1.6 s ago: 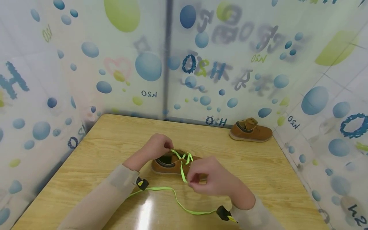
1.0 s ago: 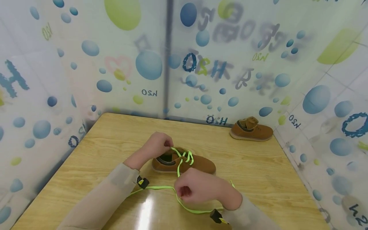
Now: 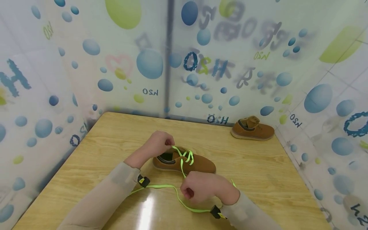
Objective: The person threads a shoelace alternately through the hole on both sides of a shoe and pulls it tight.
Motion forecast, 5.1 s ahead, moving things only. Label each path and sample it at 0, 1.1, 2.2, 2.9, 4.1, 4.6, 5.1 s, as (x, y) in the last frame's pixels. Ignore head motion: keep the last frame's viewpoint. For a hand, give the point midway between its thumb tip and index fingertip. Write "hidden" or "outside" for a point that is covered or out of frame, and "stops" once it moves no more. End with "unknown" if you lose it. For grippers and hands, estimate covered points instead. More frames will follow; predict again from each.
left hand: (169, 147) (166, 148) (166, 143) (173, 151) (177, 150) stops
right hand: (188, 199) (187, 198) (187, 146) (183, 148) stops

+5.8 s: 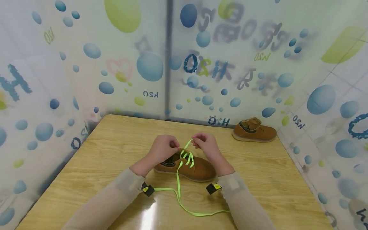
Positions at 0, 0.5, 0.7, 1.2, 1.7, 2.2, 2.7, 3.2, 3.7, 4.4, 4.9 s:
left hand: (176, 149) (176, 149) (175, 149) (175, 149) (175, 149) (174, 149) (175, 148) (174, 147) (172, 149) (165, 160) (159, 154)
right hand: (190, 139) (198, 131) (199, 129) (200, 129) (195, 135) (193, 143) (194, 147) (195, 146) (197, 154) (201, 169) (198, 166)

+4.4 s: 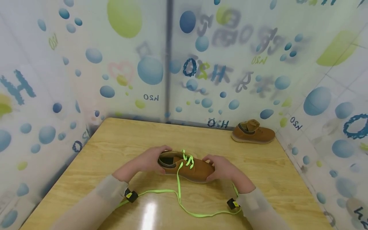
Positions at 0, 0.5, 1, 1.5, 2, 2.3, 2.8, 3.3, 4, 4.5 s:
brown leather shoe: (186, 169) (182, 164) (173, 158) (162, 152) (152, 146) (146, 140) (134, 132) (131, 131) stops
neon green shoelace: (187, 160) (182, 156) (171, 150) (161, 144) (151, 138) (144, 133) (132, 125) (130, 123) stops
left hand: (165, 161) (160, 156) (149, 149) (140, 144) (131, 139) (124, 135) (112, 126) (108, 124) (153, 125) (203, 136)
right hand: (201, 171) (198, 168) (190, 163) (180, 156) (171, 149) (165, 144) (153, 136) (151, 136) (217, 130) (259, 138)

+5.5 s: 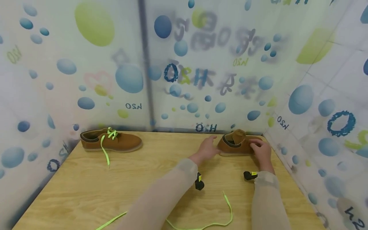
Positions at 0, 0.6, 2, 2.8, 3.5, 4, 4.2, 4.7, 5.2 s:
brown leather shoe: (238, 146) (236, 147) (182, 175) (171, 181) stops
left hand: (216, 144) (217, 145) (154, 174) (142, 180) (140, 182) (140, 182) (140, 183) (140, 183) (142, 180)
right hand: (247, 141) (253, 144) (208, 173) (198, 180) (198, 181) unknown

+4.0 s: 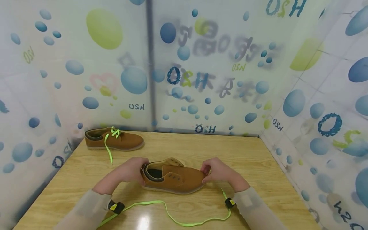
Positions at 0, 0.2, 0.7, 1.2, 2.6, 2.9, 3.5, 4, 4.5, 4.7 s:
left hand: (144, 179) (144, 179) (143, 180) (146, 176) (173, 178) stops

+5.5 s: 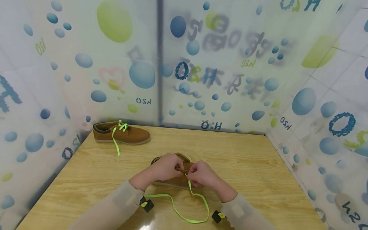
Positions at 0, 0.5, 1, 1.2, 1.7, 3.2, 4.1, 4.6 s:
neon green shoelace: (175, 210) (175, 210) (175, 210) (175, 210) (175, 210) (175, 211) (181, 216) (186, 203)
right hand: (186, 179) (184, 175) (180, 173) (180, 174) (182, 171) (185, 174) (201, 145) (213, 137)

